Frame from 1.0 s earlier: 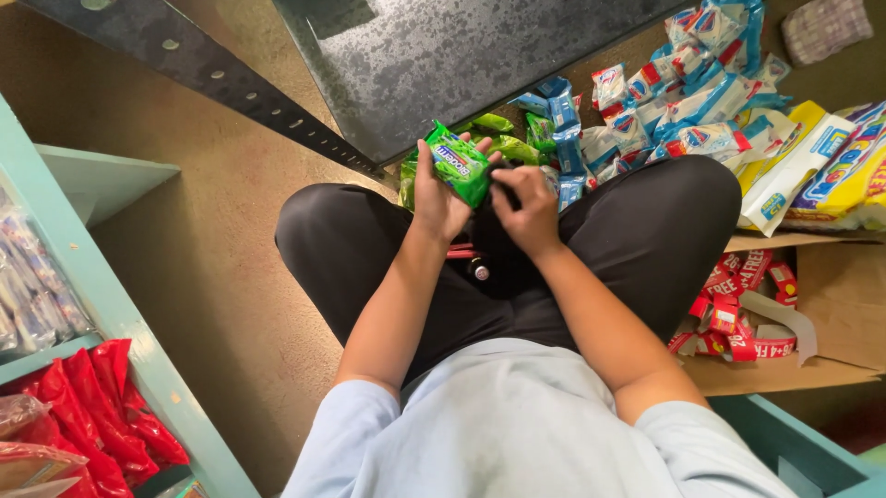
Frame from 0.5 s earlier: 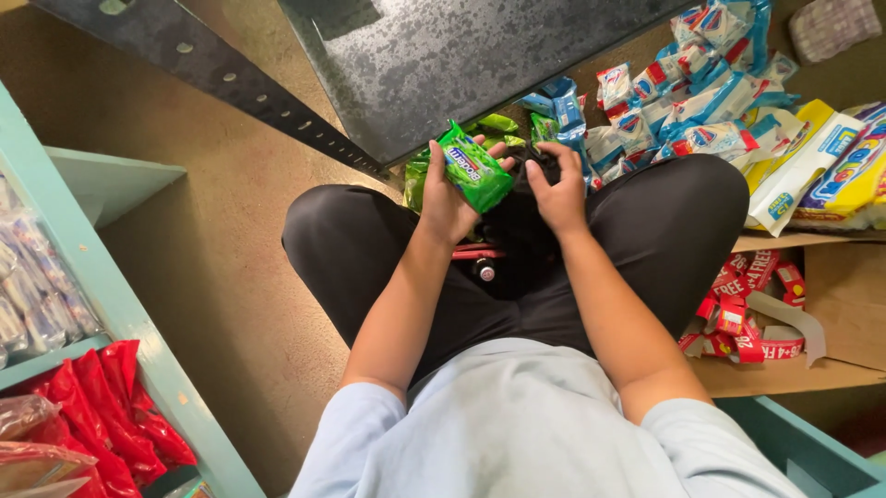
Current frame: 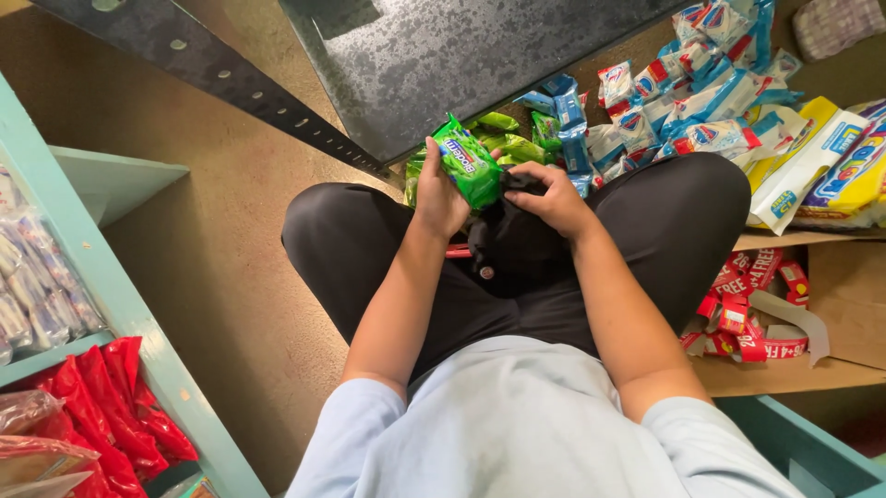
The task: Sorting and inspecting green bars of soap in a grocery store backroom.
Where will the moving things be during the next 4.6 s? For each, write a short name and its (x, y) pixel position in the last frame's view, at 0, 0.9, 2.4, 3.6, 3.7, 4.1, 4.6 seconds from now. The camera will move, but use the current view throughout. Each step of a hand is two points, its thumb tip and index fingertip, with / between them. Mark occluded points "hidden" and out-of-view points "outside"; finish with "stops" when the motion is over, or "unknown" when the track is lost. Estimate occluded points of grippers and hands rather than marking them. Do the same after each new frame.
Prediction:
green wrapped soap bar: (467, 162) (485, 164) (483, 162) (485, 159) (488, 158) (479, 161) (466, 164)
black cloth: (515, 221) (517, 212) (514, 215) (494, 229) stops
left hand: (426, 138)/(471, 131) (495, 169)/(504, 195) (482, 165)/(492, 168) (457, 155)/(516, 160) (459, 156)/(514, 158) (445, 153)/(505, 154) (428, 152)/(481, 142)
right hand: (507, 200)/(502, 177) (524, 167)/(534, 154) (523, 168)/(530, 153) (477, 206)/(478, 185) (487, 196)/(488, 178) (477, 213)/(474, 193) (483, 200)/(485, 184)

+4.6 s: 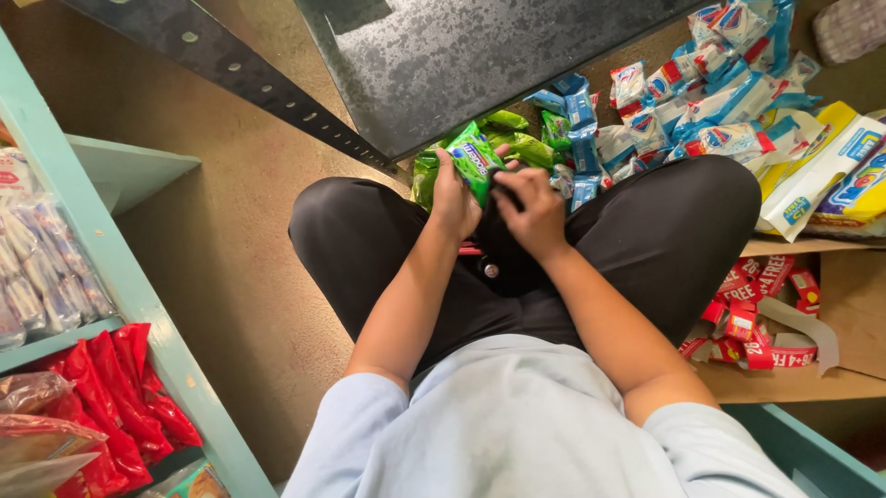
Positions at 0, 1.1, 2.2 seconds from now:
green wrapped soap bar: (473, 160) (486, 161) (495, 169)
left hand: (436, 148)/(490, 138) (454, 145)/(491, 146) (461, 162)/(519, 165)
right hand: (490, 197)/(493, 181) (503, 203)/(513, 174) (506, 188)/(510, 172)

